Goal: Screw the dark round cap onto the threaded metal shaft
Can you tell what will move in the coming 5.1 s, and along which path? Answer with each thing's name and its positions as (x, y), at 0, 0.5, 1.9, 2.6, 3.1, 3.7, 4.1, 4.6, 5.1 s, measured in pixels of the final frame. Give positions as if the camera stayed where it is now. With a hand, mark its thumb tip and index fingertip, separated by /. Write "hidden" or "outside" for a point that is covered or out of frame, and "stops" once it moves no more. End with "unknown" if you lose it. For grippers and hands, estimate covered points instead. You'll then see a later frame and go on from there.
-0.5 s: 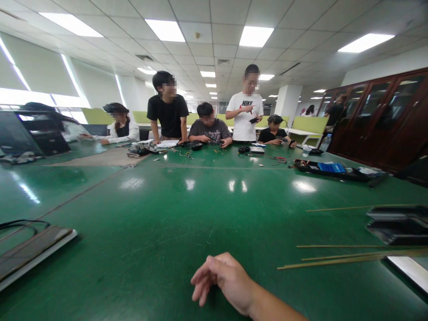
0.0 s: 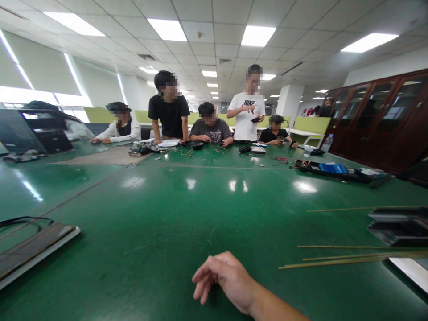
dark round cap: hidden (156, 240) (194, 259) stops
threaded metal shaft: hidden (163, 230) (211, 257) stops
right hand: (209, 255)/(194, 282) (211, 254)/(203, 266) (205, 265)/(202, 257) (204, 265)/(202, 261) stops

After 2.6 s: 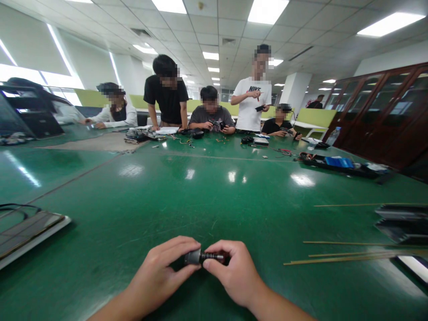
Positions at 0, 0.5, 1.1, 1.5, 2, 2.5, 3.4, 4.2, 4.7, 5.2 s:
dark round cap: (193, 257) (192, 258) (192, 258) (192, 258) (192, 258) (191, 257) (189, 256) (189, 254) (187, 253) (185, 251)
left hand: (194, 263)/(200, 249) (194, 264)/(201, 250) (195, 264)/(200, 249) (194, 264)/(200, 249) (194, 264)/(200, 249) (193, 264)/(199, 248) (191, 261)/(197, 246) (190, 259)/(196, 245) (189, 259)/(195, 243) (188, 258)/(192, 242)
right hand: (207, 264)/(204, 259) (207, 264)/(204, 259) (208, 264)/(204, 260) (208, 264)/(205, 261) (209, 264)/(205, 261) (209, 264)/(205, 260) (211, 260)/(207, 259) (210, 260)/(209, 258) (212, 257)/(210, 257) (212, 256)/(212, 255)

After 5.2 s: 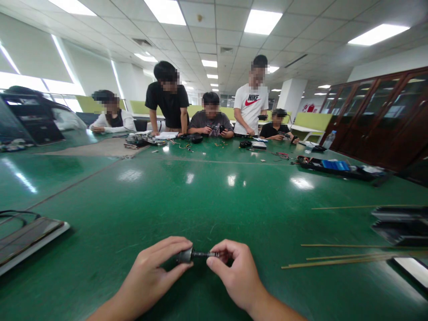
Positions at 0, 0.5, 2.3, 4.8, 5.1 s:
right hand: (210, 259)/(210, 258) (211, 258)/(211, 258) (223, 239)/(219, 266) (204, 265)/(196, 281) (202, 276)/(202, 262)

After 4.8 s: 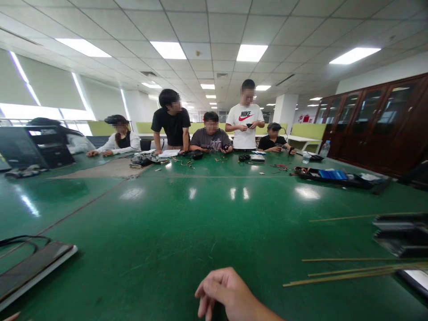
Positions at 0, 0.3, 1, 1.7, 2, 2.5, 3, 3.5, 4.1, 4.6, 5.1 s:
right hand: (203, 281)/(197, 298) (202, 292)/(203, 279) (206, 288)/(203, 276) (204, 290)/(201, 282) (204, 289)/(201, 284) (203, 288)/(202, 283) (203, 288)/(202, 283) (204, 287)/(203, 281) (206, 287)/(204, 282) (207, 286)/(204, 282) (208, 284)/(205, 279)

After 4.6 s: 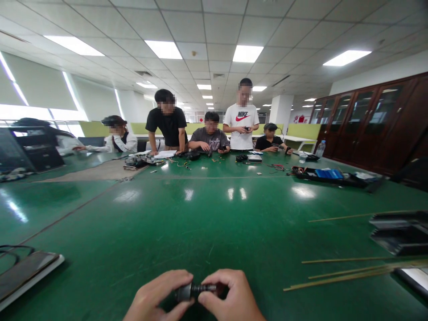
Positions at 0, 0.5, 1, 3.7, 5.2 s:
right hand: (204, 296)/(201, 291) (206, 293)/(202, 288) (208, 290)/(203, 286) (198, 299)/(195, 309) (205, 283)/(192, 309)

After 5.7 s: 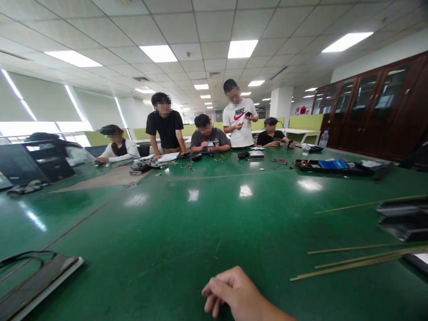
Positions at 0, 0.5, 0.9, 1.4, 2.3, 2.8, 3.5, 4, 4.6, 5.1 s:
dark round cap: hidden (163, 251) (198, 269) (201, 275) (202, 280) (202, 279) (201, 278) stops
threaded metal shaft: hidden (170, 241) (215, 265) (218, 272) (220, 276) (221, 276) (219, 276) stops
right hand: (210, 280)/(202, 301) (212, 275)/(209, 283) (212, 287)/(212, 262) (211, 284)/(209, 275) (212, 281)/(211, 282) stops

